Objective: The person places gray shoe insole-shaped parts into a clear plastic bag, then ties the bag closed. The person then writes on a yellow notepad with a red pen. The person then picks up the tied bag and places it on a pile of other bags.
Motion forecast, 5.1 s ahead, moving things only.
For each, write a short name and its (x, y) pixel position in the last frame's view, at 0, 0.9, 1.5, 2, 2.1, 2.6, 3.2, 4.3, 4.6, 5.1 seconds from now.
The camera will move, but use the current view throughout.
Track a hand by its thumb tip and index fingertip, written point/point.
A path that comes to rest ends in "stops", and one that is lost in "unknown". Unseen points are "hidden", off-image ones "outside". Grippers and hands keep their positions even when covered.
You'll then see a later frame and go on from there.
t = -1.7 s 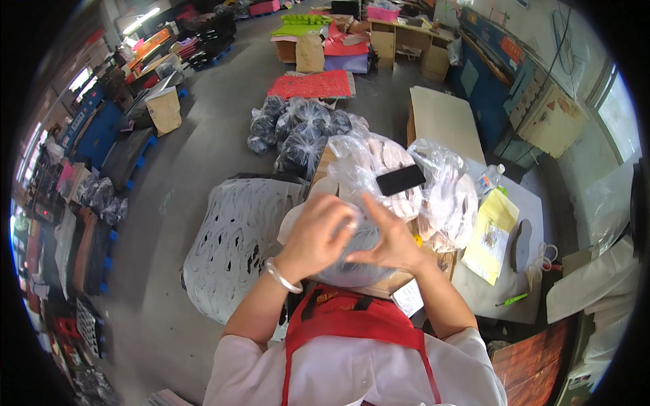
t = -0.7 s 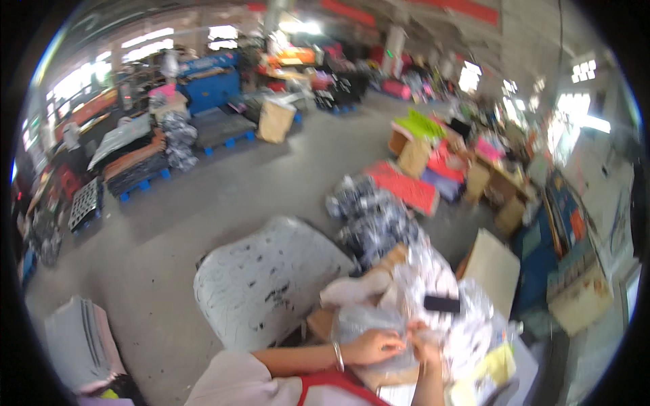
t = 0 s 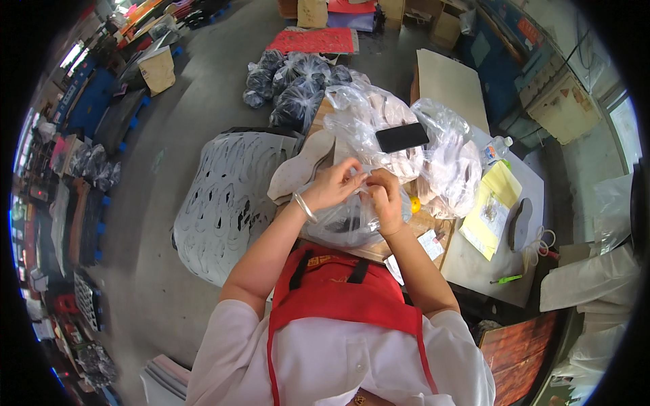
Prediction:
clear plastic bag of gray insoles: (350, 216) (347, 210) (350, 208) (352, 205) (352, 205) (354, 205) (357, 206) (347, 204) (347, 205) (352, 202)
left hand: (364, 174)/(361, 174) (352, 148)/(345, 149) (317, 158)/(310, 160) (331, 201)/(317, 171) (331, 203)/(320, 173) (331, 204)/(323, 176) (346, 137)/(339, 152) (310, 166)/(307, 154) (318, 203)/(299, 171) (341, 219)/(331, 189)
right hand: (364, 192)/(372, 191) (367, 207)/(378, 205) (382, 234)/(389, 239) (363, 227)/(380, 204) (362, 228)/(377, 206) (363, 228)/(375, 204) (364, 218)/(358, 220) (383, 213)/(377, 212) (361, 228)/(389, 197) (370, 227)/(391, 202)

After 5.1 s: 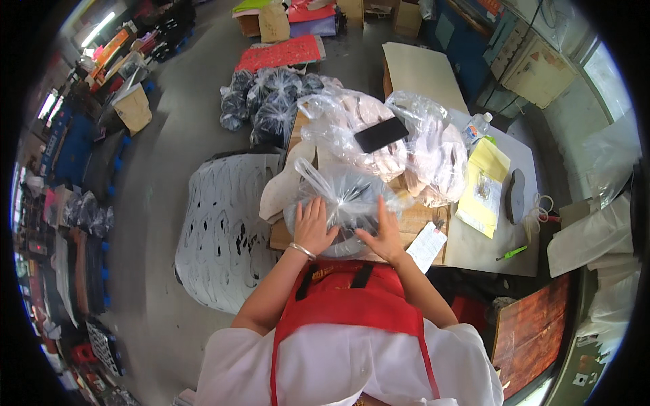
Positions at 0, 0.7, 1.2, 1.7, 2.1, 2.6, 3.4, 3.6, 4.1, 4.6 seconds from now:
clear plastic bag of gray insoles: (343, 208) (344, 215) (342, 217) (340, 218) (343, 220) (352, 219) (336, 215) (336, 213) (334, 209) (341, 219)
left hand: (335, 226)/(321, 198) (323, 211)/(313, 209) (335, 200)/(329, 191) (317, 171)/(329, 182) (340, 192)/(335, 169) (334, 226)/(333, 189) (359, 240)/(359, 190) (361, 220)/(362, 189) (380, 225)/(381, 207) (356, 219)/(346, 197)
right hand: (365, 230)/(381, 201) (375, 191)/(365, 186) (366, 190)/(368, 178) (359, 211)/(367, 183) (351, 204)/(352, 195) (414, 211)/(410, 203) (367, 206)/(365, 195) (375, 205)/(370, 196) (342, 217)/(345, 199) (346, 205)/(351, 188)

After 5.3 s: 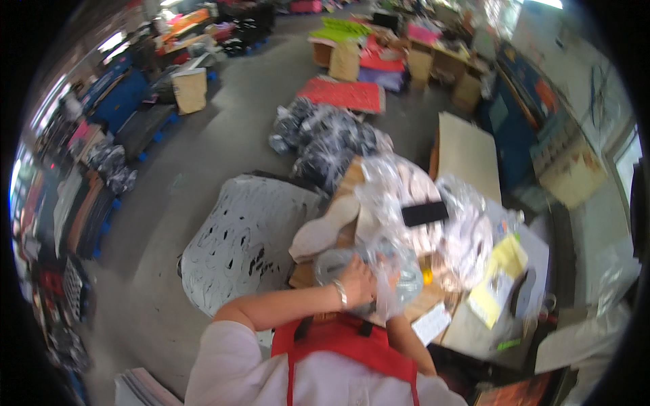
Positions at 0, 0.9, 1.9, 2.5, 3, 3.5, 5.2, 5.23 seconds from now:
left hand: (368, 291)/(368, 273) (358, 270)/(357, 275) (346, 280)/(353, 281) (413, 272)/(409, 269) (353, 271)/(353, 269) (360, 282)/(371, 268) (347, 270)/(353, 266) (343, 266)/(349, 261)
right hand: (367, 272)/(370, 263) (363, 280)/(372, 257) (364, 291)/(365, 286) (357, 292)/(362, 287) (368, 286)/(371, 283) (363, 280)/(367, 280) (354, 290)/(368, 273) (355, 293)/(370, 277)

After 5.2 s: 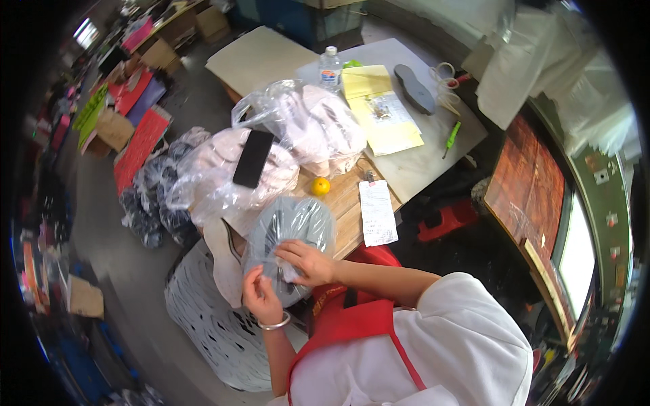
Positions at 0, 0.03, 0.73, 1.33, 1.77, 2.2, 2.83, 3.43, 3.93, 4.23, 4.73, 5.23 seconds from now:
yellow notepad: (381, 110) (381, 110) (377, 110) (371, 111) (370, 109) (368, 118) (370, 117) (448, 155) (521, 200) (509, 217) (515, 202) (513, 201)
left hand: (264, 277)/(262, 270) (259, 278)/(256, 270) (377, 179)/(370, 166) (370, 149)/(358, 144) (352, 130)/(354, 127) (375, 172)/(370, 165) (370, 219)/(354, 210) (367, 210)/(355, 208) (356, 224)/(356, 217) (429, 196)/(432, 188) (501, 231)/(509, 221) (504, 214)/(504, 207)
right hand: (290, 274)/(280, 254) (293, 277)/(283, 255) (411, 138)/(415, 134) (407, 135)/(407, 138) (395, 122)/(401, 132) (388, 121)/(398, 127) (390, 115)/(394, 118) (470, 122)/(462, 121) (542, 231)/(540, 227) (530, 232)/(531, 228) (576, 166)/(577, 164) (577, 133)/(576, 132)

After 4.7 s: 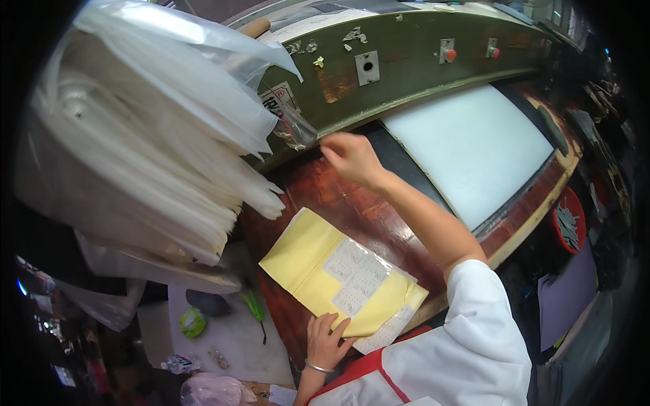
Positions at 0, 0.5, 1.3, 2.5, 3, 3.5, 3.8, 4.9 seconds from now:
yellow notepad: (340, 279) (341, 277) (335, 273) (330, 267) stops
red pen: hidden hidden (432, 255) (380, 256) (377, 259) (414, 337) (384, 256) (375, 266)
left hand: (352, 337)/(347, 322) (336, 326)/(330, 319) (253, 290)/(250, 284) (339, 292)/(317, 273) unknown
right hand: (324, 149)/(323, 144) (277, 117)/(279, 114) (445, 226)/(438, 230) (351, 260)/(360, 260) (351, 264)/(361, 264) (395, 332)/(392, 328) (358, 261)/(367, 261) (350, 266)/(364, 268)

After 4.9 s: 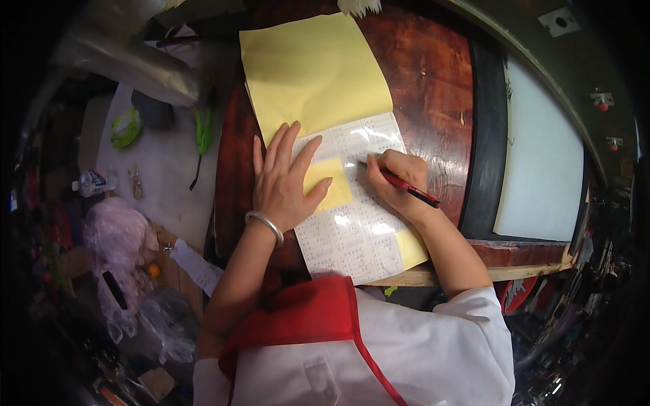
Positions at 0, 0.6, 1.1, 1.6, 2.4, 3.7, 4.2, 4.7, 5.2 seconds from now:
red pen: (400, 184) (401, 183) (405, 187) (417, 184) (437, 179) (429, 176) (428, 178) (412, 193) (408, 197)

